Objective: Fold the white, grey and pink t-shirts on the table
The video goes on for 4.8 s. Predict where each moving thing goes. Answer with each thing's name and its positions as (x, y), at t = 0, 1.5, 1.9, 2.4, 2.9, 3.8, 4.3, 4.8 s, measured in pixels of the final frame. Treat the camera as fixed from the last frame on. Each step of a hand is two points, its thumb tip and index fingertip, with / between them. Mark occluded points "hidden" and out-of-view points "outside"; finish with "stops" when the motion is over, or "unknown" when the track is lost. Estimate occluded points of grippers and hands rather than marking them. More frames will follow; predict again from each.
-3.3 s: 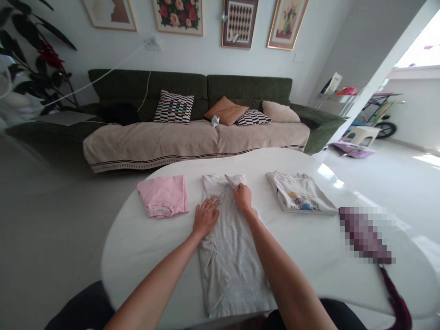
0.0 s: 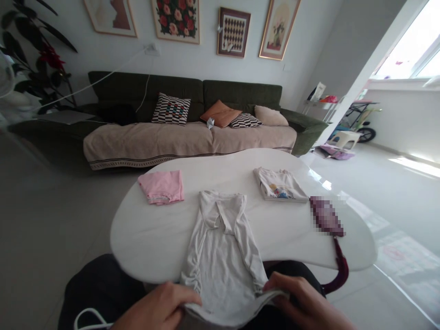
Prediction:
light grey t-shirt with blue lettering: (223, 257) (226, 187) (227, 219) (224, 218) (226, 229) stops
right hand: (277, 293)/(267, 293) (258, 181)/(256, 177) (234, 263)/(224, 260) (256, 225)/(251, 219) (208, 286)/(199, 263) (239, 196)/(240, 199) stops

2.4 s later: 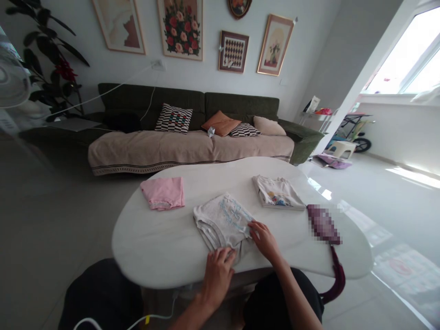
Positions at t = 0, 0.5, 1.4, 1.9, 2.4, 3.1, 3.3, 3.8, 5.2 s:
light grey t-shirt with blue lettering: (223, 223) (225, 233) (226, 231) (225, 234) (224, 234) (222, 233) (224, 232) (224, 233) (281, 188)
left hand: (234, 269)/(240, 253) (189, 220)/(195, 215) (199, 215)/(197, 215) (196, 215)/(196, 217) (196, 217)/(195, 220) (198, 220)/(194, 215) (204, 220)/(199, 209) (202, 227)/(198, 218) (263, 186)/(259, 183)
right hand: (254, 231)/(249, 225) (207, 290)/(199, 267) (238, 203)/(239, 205) (237, 204)/(238, 205) (240, 205)/(240, 203) (246, 219)/(244, 212) (246, 223)/(244, 213) (245, 229)/(249, 219) (300, 188)/(301, 187)

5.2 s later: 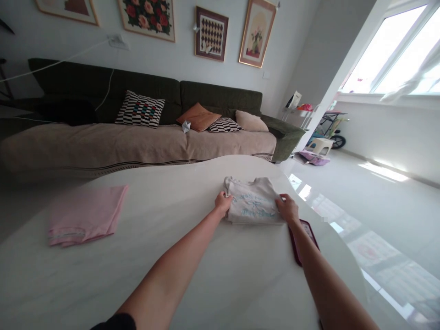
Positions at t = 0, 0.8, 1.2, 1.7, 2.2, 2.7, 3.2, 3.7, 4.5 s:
pink t-shirt with colourful print: (88, 214) (81, 215) (109, 247) (131, 277) (128, 279) (135, 296) outside (30, 320) (145, 259)
left hand: (233, 196)/(229, 192) (105, 233)/(109, 220) (96, 222)/(99, 231) (40, 203)/(3, 195) (114, 291)/(120, 259) outside unknown
right hand: (279, 198)/(281, 195) (217, 290)/(218, 269) (207, 302)/(211, 276) (211, 306)/(211, 276) outside/(180, 324) outside unknown

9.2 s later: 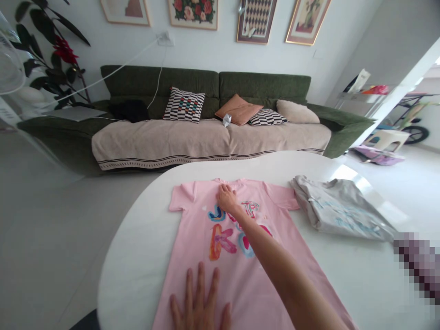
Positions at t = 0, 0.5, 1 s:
right hand: (219, 192)/(220, 186) (207, 191)/(214, 183) (203, 190)/(212, 181)

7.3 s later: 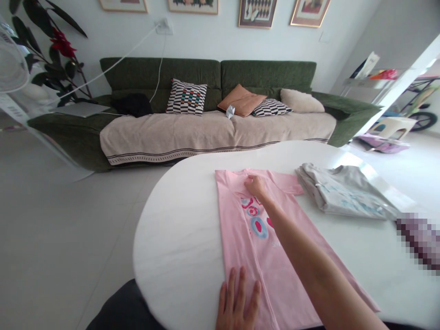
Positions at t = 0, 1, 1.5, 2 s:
pink t-shirt with colourful print: (269, 244) (260, 242) (259, 238) (273, 235)
right hand: (248, 184)/(246, 178) (221, 170)/(222, 170) (216, 170)/(217, 170) (217, 191)/(222, 179)

